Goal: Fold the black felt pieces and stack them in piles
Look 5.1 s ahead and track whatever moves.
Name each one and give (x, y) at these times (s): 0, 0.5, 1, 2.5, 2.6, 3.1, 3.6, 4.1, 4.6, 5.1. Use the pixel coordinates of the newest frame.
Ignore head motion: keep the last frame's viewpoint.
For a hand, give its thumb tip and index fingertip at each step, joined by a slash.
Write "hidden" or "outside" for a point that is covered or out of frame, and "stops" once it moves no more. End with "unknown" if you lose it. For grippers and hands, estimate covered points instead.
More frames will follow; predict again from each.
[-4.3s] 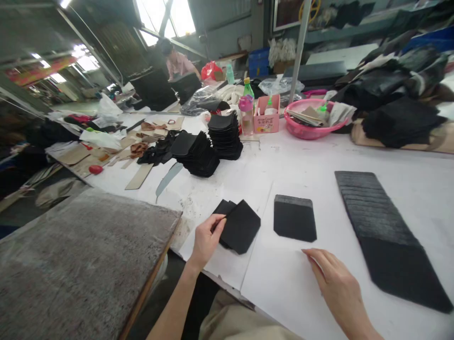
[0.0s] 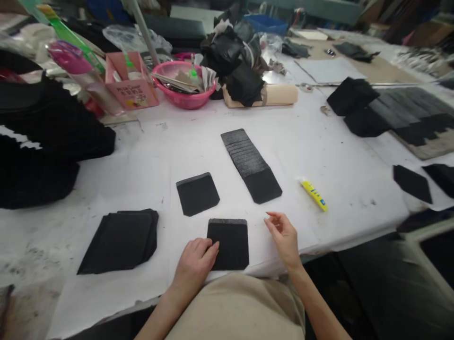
left hand: (215, 248)/(219, 245) (214, 253)/(217, 252) (216, 229)/(218, 224) (217, 233)/(222, 227) (217, 233)/(222, 227) (217, 233)/(222, 227) (217, 234)/(226, 226) (217, 234)/(229, 225) (219, 234)/(232, 225) (219, 234)/(226, 228)
right hand: (268, 218)/(268, 216) (232, 228)/(230, 224) (230, 227)/(229, 226) (234, 228)/(227, 228) (234, 228)/(227, 228) (236, 227)/(230, 227) (238, 227)/(230, 226) (242, 227)/(236, 225) (247, 227)/(239, 225) (231, 230)/(226, 224)

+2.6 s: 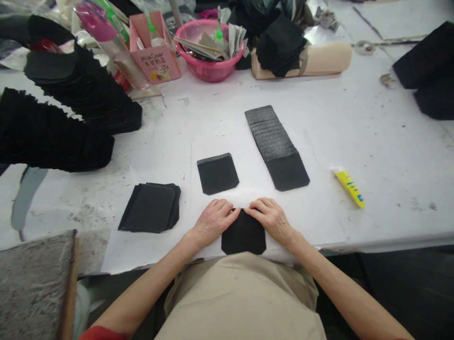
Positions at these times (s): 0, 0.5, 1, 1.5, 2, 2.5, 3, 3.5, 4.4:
left hand: (233, 215)/(239, 210) (234, 215)/(239, 210) (233, 216)/(243, 209) (234, 216)/(246, 209) (235, 217)/(250, 210) (236, 217)/(243, 211) (224, 213)/(228, 210) (222, 214)/(228, 211) (220, 215)/(226, 212)
right hand: (252, 213)/(244, 212) (254, 212)/(247, 211) (255, 213)/(247, 210) (260, 213)/(253, 210) (265, 214)/(256, 210) (248, 215)/(243, 208) (247, 214)/(235, 209) stops

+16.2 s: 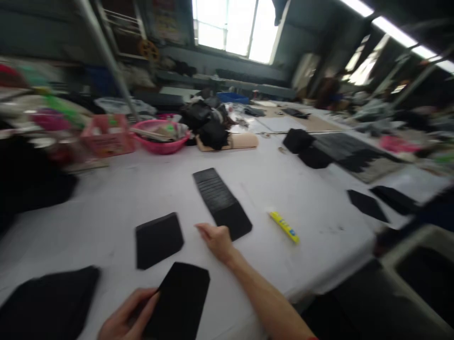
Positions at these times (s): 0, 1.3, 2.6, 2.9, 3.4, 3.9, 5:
black felt piece: (179, 302) (41, 314) (23, 323) stops
black felt piece: (159, 240) (159, 240) (192, 328) (192, 330) stops
left hand: (161, 288)/(158, 285) outside (167, 301)/(173, 290) (172, 300)/(174, 299) (168, 309)/(175, 300) (169, 310)/(176, 300) (161, 313)/(170, 301)
right hand: (198, 230)/(194, 227) (167, 257)/(162, 246) (191, 289)/(191, 289) (190, 289)/(188, 289) (193, 296)/(185, 295) stops

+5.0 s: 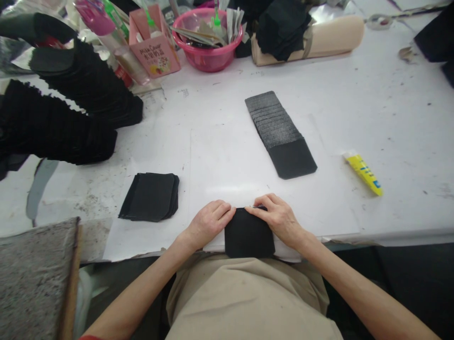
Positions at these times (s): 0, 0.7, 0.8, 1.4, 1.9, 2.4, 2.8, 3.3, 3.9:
left hand: (229, 216)/(235, 211) (228, 219)/(234, 212) (229, 219)/(237, 211) (230, 219)/(245, 209) (230, 218)/(249, 208) (232, 218)/(253, 209) (233, 218)/(252, 208) (221, 223)/(231, 213) (228, 217)/(230, 211)
right hand: (256, 213)/(247, 209) (256, 213)/(247, 209) (256, 213)/(247, 209) (264, 213)/(254, 208) (270, 211)/(260, 208) (277, 208)/(266, 204) (272, 214)/(261, 207) (277, 214)/(267, 208) (253, 211)/(253, 213)

